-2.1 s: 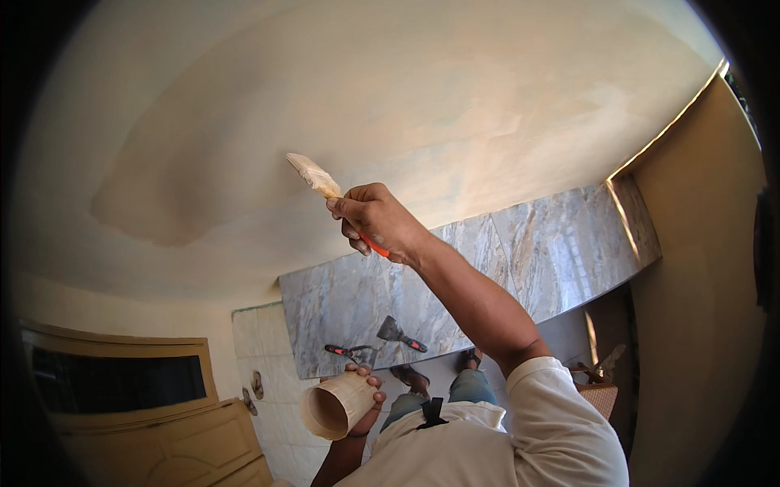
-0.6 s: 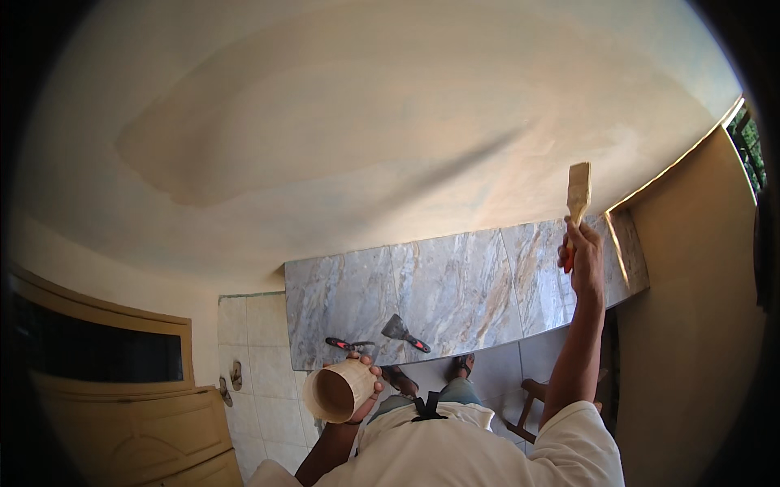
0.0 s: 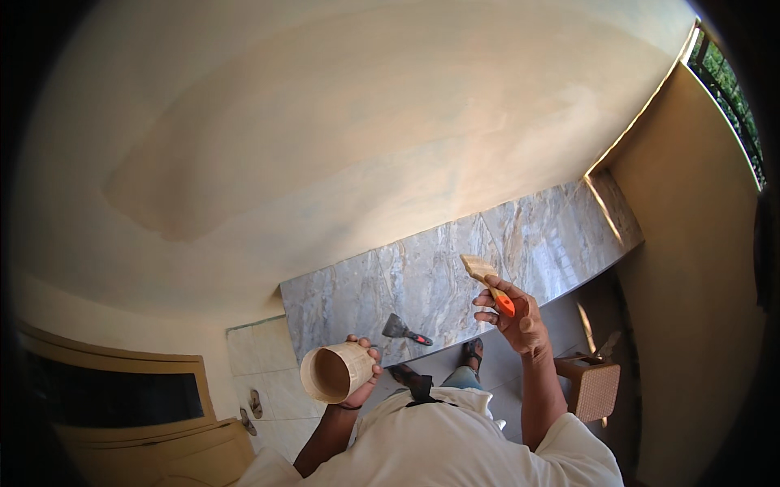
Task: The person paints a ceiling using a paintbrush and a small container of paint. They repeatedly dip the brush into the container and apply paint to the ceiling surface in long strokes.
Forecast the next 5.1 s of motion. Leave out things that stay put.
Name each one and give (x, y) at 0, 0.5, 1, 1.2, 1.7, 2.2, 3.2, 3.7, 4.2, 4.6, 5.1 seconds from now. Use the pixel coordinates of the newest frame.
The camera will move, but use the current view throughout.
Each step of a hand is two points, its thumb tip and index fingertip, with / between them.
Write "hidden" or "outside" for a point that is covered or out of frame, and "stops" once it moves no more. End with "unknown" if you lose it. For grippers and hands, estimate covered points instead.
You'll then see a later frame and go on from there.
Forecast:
paintbrush with orange-tipped handle: (490, 282) (511, 264) (489, 224) (458, 173) (437, 142) (392, 165) (291, 193) (423, 109) (484, 106) (523, 106) (557, 96)
small beige paint container: (336, 373) (346, 380) (359, 386) (343, 387) (295, 392) (297, 382) (304, 383) (309, 387) (348, 377) (379, 371) (382, 378)
left hand: (329, 355)/(350, 337) (341, 361)/(359, 344) (356, 366)/(367, 349) (338, 367)/(350, 350) (287, 370)/(307, 357) (292, 362)/(309, 348) (296, 364)/(314, 350) (307, 369)/(321, 354) (336, 355)/(359, 342) (363, 350)/(390, 336) (370, 356)/(393, 342)
right hand: (510, 318)/(491, 280) (511, 254)/(516, 252) (497, 224)/(498, 220) (454, 183)/(455, 172) (420, 154)/(420, 140) (374, 179)/(378, 165) (290, 210)/(291, 196) (398, 125)/(402, 113) (490, 113)/(493, 109) (505, 114)/(509, 106) (551, 98)/(556, 96)

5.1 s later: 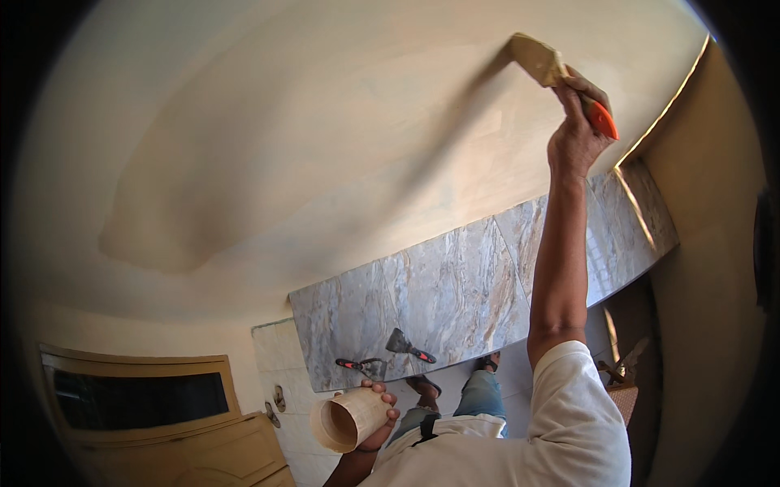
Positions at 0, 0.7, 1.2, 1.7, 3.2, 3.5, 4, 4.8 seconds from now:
paintbrush with orange-tipped handle: (563, 80) (425, 291) (454, 199) (435, 349) (435, 361) (451, 353) (501, 238) (464, 162)
small beige paint container: (349, 419) (339, 423) (332, 417) (350, 377) (397, 360) (402, 357) (361, 373) (326, 381)
left hand: (340, 396)/(363, 384) (326, 398)/(352, 390) (323, 392)/(347, 382) (331, 365)/(354, 348) (357, 342)/(380, 334) (361, 336)/(386, 329) (348, 353)/(371, 341) (322, 362)/(341, 345)
right hand: (554, 83)/(562, 81) (439, 286)/(437, 282) (443, 215)/(442, 206) (464, 367)/(482, 337) (458, 359)/(464, 346) (490, 341)/(478, 339) (553, 247)/(518, 240) (446, 169)/(470, 150)

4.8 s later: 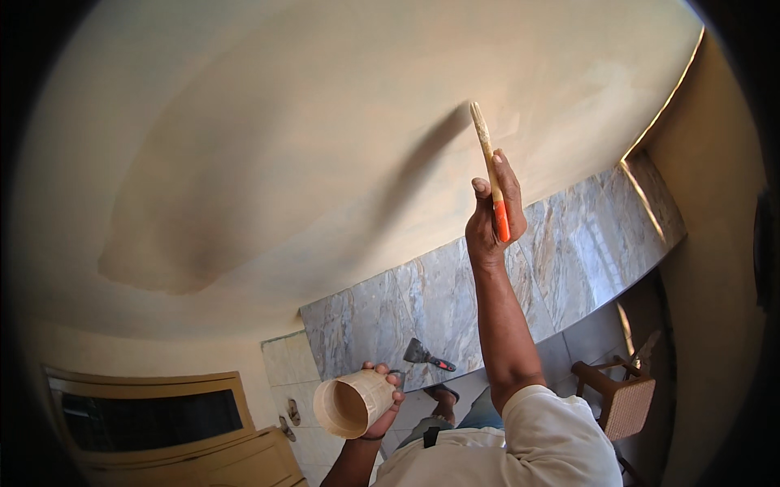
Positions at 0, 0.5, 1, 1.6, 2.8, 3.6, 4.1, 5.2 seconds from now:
paintbrush with orange-tipped handle: (491, 168) (470, 153) (402, 176) (348, 226) (449, 91) (394, 136) (230, 250) (225, 202)
small beige paint container: (352, 403) (345, 407) (345, 414) (348, 421) (343, 427) (330, 440) (310, 459) (318, 454)
left hand: (346, 383)/(365, 364) (340, 390)/(358, 371) (342, 394)/(360, 378) (339, 401)/(360, 386) (332, 413)/(352, 397) (316, 423)/(334, 413) (299, 448)/(308, 433) (307, 442)/(316, 426)
right hand: (473, 176)/(497, 156) (446, 167)/(455, 154) (392, 195)/(395, 179) (349, 232)/(353, 220) (425, 103)/(431, 91) (377, 145)/(381, 135) (234, 259)/(235, 252) (225, 205)/(229, 198)

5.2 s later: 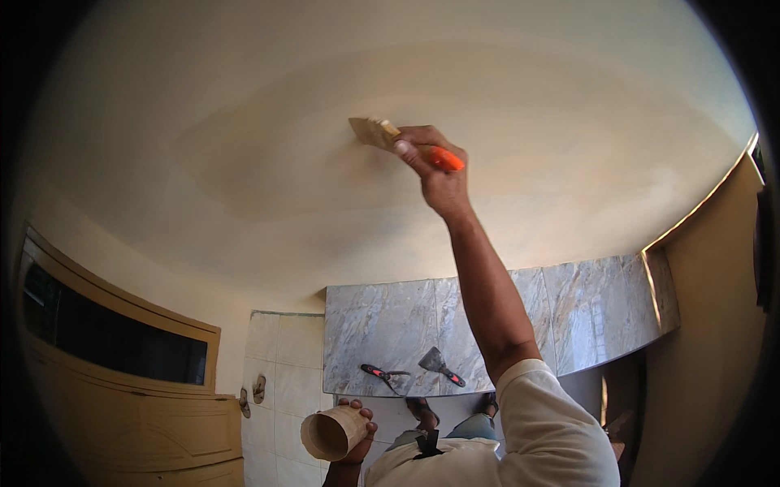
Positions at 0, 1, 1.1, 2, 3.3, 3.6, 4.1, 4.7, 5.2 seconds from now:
paintbrush with orange-tipped handle: (402, 141) (565, 182) (585, 187) (549, 136) (430, 278) (542, 327) (600, 238) (599, 223) (601, 217)
small beige paint container: (334, 432) (370, 417) (371, 416) (328, 418) (351, 408) (419, 406) (456, 413) (432, 422) (432, 410)
left hand: (325, 416)/(342, 401) (365, 395)/(388, 383) (365, 395)/(388, 384) (314, 405)/(336, 392) (352, 389)/(372, 375) (419, 382)/(443, 373) (446, 385)/(477, 376) (421, 396)/(450, 385) (419, 383)/(450, 374)
right hand: (405, 144)/(406, 141) (562, 182)/(562, 176) (582, 187)/(583, 181) (533, 122)/(536, 116) (426, 285)/(426, 278) (551, 325)/(548, 325) (593, 244)/(594, 238) (584, 222)/(590, 217) (586, 216)/(590, 212)

